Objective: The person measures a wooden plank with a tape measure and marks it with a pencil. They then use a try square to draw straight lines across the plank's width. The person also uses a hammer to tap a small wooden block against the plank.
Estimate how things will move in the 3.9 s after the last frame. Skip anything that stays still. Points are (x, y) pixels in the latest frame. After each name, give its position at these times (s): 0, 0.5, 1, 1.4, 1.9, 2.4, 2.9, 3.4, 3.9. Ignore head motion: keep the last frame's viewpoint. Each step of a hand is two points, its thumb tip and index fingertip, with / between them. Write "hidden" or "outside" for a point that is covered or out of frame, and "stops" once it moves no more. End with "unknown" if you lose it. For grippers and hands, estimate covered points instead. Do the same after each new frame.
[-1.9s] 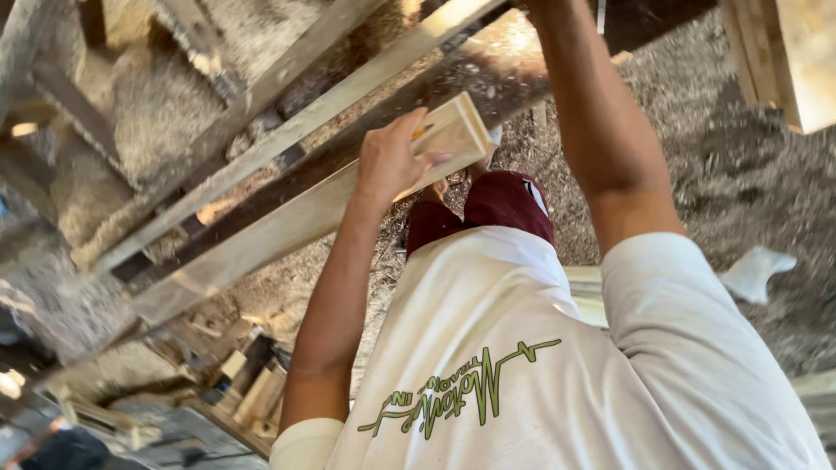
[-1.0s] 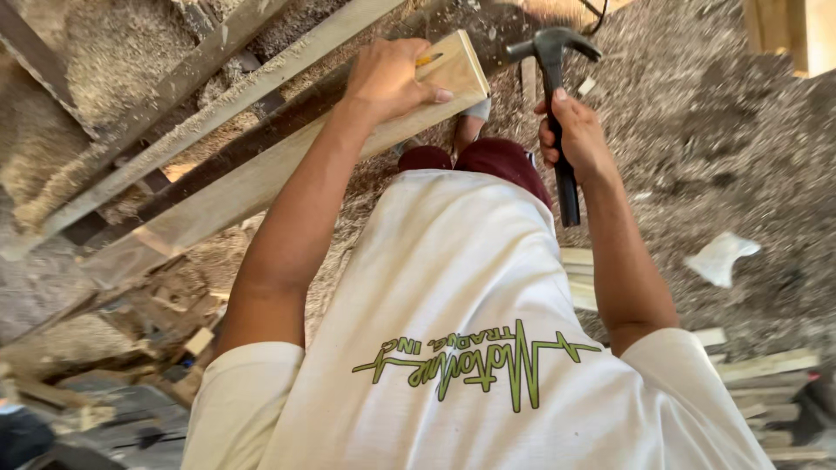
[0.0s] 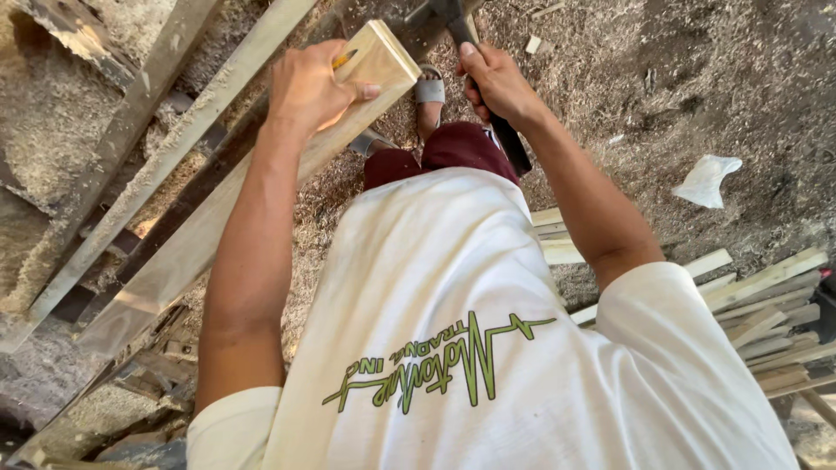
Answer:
claw hammer with black handle: (478, 68) (470, 76) (463, 79) (468, 63) (449, 8) outside (239, 298) hidden hidden
yellow pencil: (342, 60) (334, 60) (333, 60) (342, 46) (345, 78) (252, 274) hidden hidden hidden
stack of long pale wooden planks: (235, 202) (233, 206) (230, 211) (239, 202) (232, 223) (243, 198) (243, 198) (243, 198) (300, 239)
left hand: (379, 92)/(346, 49) (373, 92)/(344, 64) (375, 89)/(342, 40) (381, 86)/(347, 61) (375, 100)/(329, 51) (254, 261)/(245, 252) (264, 268)/(269, 259) (285, 301)/(305, 293) (295, 267)/(315, 253)
right hand: (462, 44)/(460, 73) (459, 54)/(459, 85) (451, 53)/(453, 82) (460, 57)/(461, 86) (448, 8)/outside outside (230, 313)/(222, 297) (244, 245)/(256, 233) (282, 232)/(292, 210)

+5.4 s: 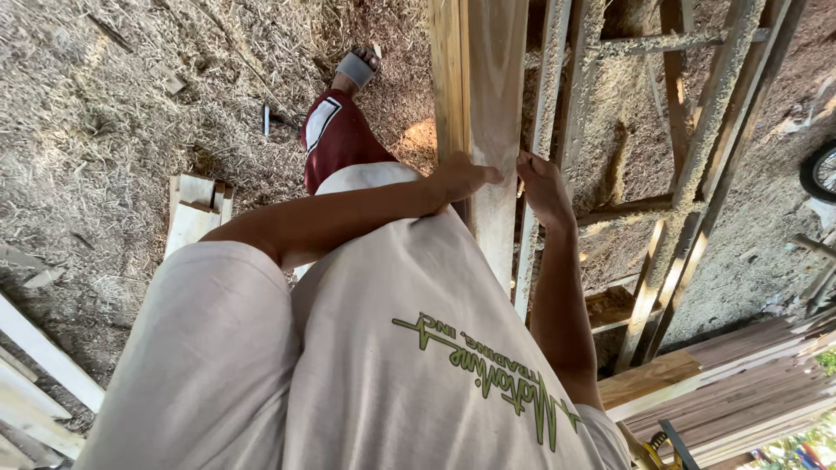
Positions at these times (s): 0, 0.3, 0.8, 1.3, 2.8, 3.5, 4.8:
claw hammer with black handle: hidden hidden hidden hidden (659, 313) (730, 327) outside
stack of long pale wooden planks: (492, 131) (492, 125) (541, 95) (541, 95) (541, 95) (541, 95) (448, 137)
left hand: (497, 181)/(476, 187) (498, 181)/(479, 183) (523, 29)/(505, 15) unknown
right hand: (521, 160)/(515, 164) (521, 161)/(517, 161) (568, 165)/(562, 154) (569, 237)/(564, 229) (666, 310)/(673, 314) (773, 321)/(777, 309) outside

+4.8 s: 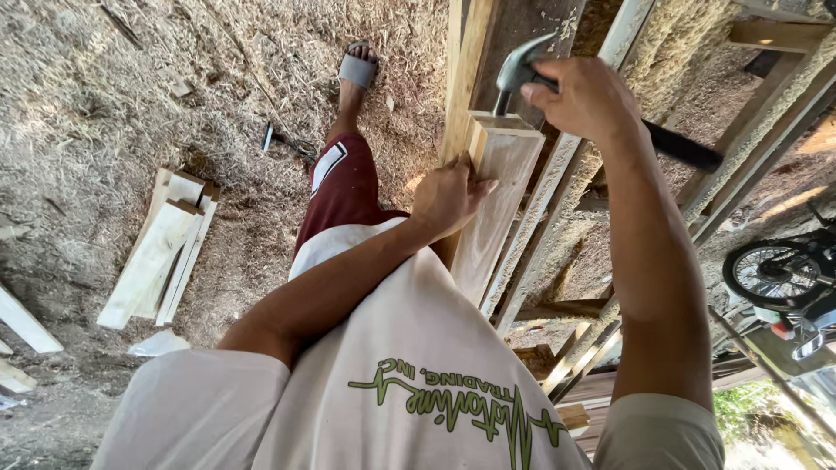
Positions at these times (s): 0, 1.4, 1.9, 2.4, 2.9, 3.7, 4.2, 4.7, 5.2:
claw hammer with black handle: (588, 104) (568, 199) (545, 225) (549, 222) (549, 227) (576, 106) (558, 91) (549, 99) (562, 97)
stack of long pale wooden planks: (481, 255) (476, 256) (485, 258) (487, 259) (486, 255) (479, 254) (476, 245) (471, 248) (465, 236)
left hand: (494, 183)/(471, 180) (501, 183)/(473, 175) (507, 190)/(483, 178) (504, 194)/(482, 187) (499, 184)/(474, 170) (483, 179)/(464, 174) (484, 175)/(462, 170) (482, 176)/(461, 172) (476, 163)/(446, 140)
right hand: (530, 95)/(534, 74) (571, 160)/(567, 151) (539, 191)/(541, 179) (541, 191)/(532, 190) (545, 194)/(536, 193) (523, 103)/(521, 77) (489, 99)/(486, 72) (485, 95)/(488, 69) (499, 98)/(500, 69)

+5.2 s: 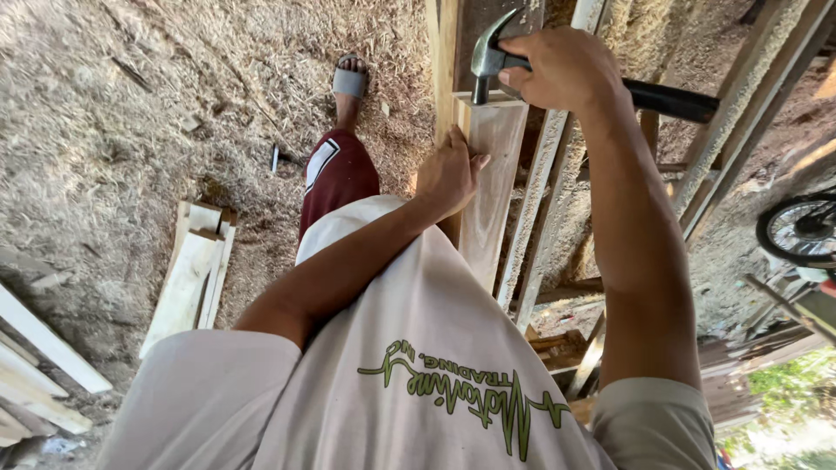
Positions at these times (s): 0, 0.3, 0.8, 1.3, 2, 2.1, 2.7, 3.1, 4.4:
claw hammer with black handle: (577, 81) (599, 117) (637, 196) (575, 350) (565, 345) (567, 354) hidden hidden hidden
stack of long pale wooden planks: (481, 235) (507, 245) (651, 112) stops
left hand: (489, 156)/(458, 133) (497, 165)/(471, 153) (617, 16)/(576, 3) outside outside outside (623, 415)/(609, 391) (506, 377)/(517, 365) (496, 354)/(490, 335)
right hand: (508, 84)/(511, 55) (546, 106)/(556, 74) (632, 183)/(638, 185) (593, 359)/(588, 353) (577, 350)/(577, 343) (575, 356)/(575, 349) (587, 398)/(595, 383) (423, 387)/(423, 380) (462, 382)/(468, 361)

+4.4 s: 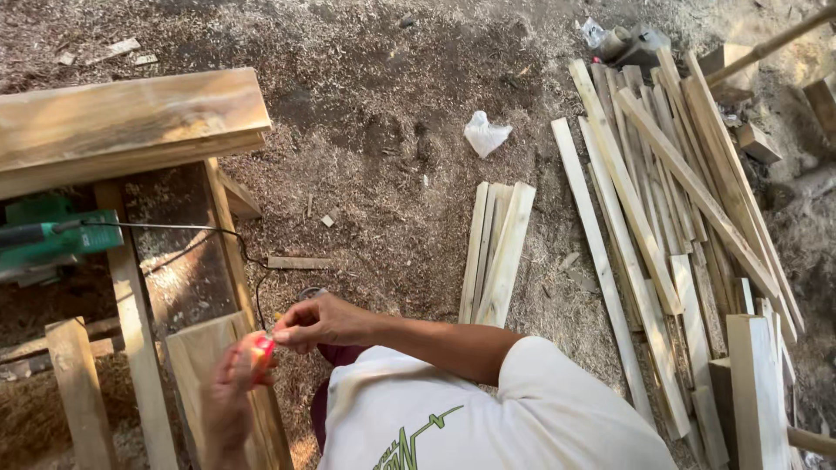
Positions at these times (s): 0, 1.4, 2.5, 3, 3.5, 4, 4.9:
yellow pencil: hidden (145, 251) (118, 215) (131, 235) (130, 242) (121, 248) (137, 254)
red tape measure with yellow blade: (257, 355) (116, 409) (104, 429) (120, 426) (126, 420) stops
left hand: (239, 356)/(252, 344) (120, 397)/(122, 405) (111, 414)/(113, 425) (127, 405)/(125, 418) (135, 400)/(131, 414) (139, 397)/(135, 410) (141, 395)/(136, 409)
right hand: (283, 342)/(277, 336) (175, 277)/(172, 269) (150, 252)/(128, 232) (115, 252)/(125, 245) (117, 253)/(111, 248) (112, 263)/(108, 257) (130, 267)/(137, 259)

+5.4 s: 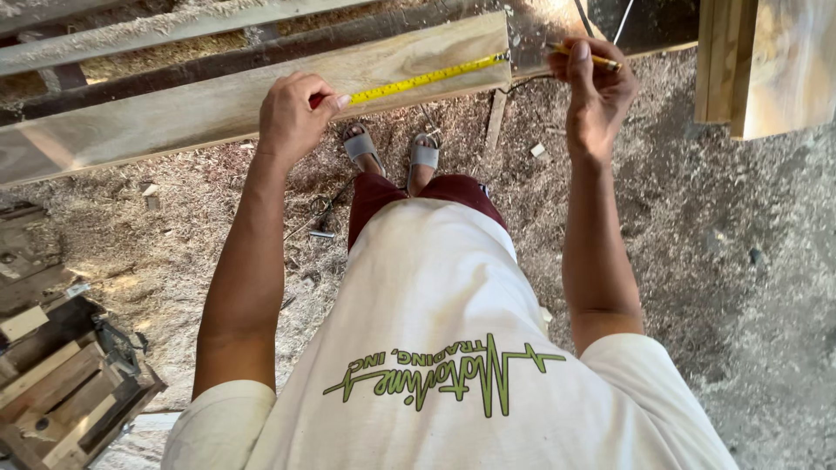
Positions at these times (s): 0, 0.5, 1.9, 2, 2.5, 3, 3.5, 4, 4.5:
yellow pencil: (588, 56) (561, 79) (479, 91) (471, 95) (464, 98) (465, 97) (462, 97) (463, 93) (513, 97)
red tape measure with yellow blade: (317, 102) (278, 104) (291, 110) (290, 110) (296, 113) (294, 110) (296, 112) (296, 107) (302, 99)
left hand: (343, 102)/(326, 107) (310, 103)/(292, 113) (321, 108)/(302, 111) (323, 108)/(303, 113) (325, 109)/(305, 113) (325, 108)/(305, 112) (327, 109)/(307, 112) (327, 107)/(307, 109) (326, 99)/(310, 100)
right hand: (574, 46)/(561, 44) (555, 69)/(545, 62) (463, 92)/(460, 82) (456, 89)/(456, 88) (451, 89)/(455, 92) (453, 90)/(455, 93) (448, 90)/(453, 93) (450, 86)/(454, 93) (497, 86)/(496, 84)

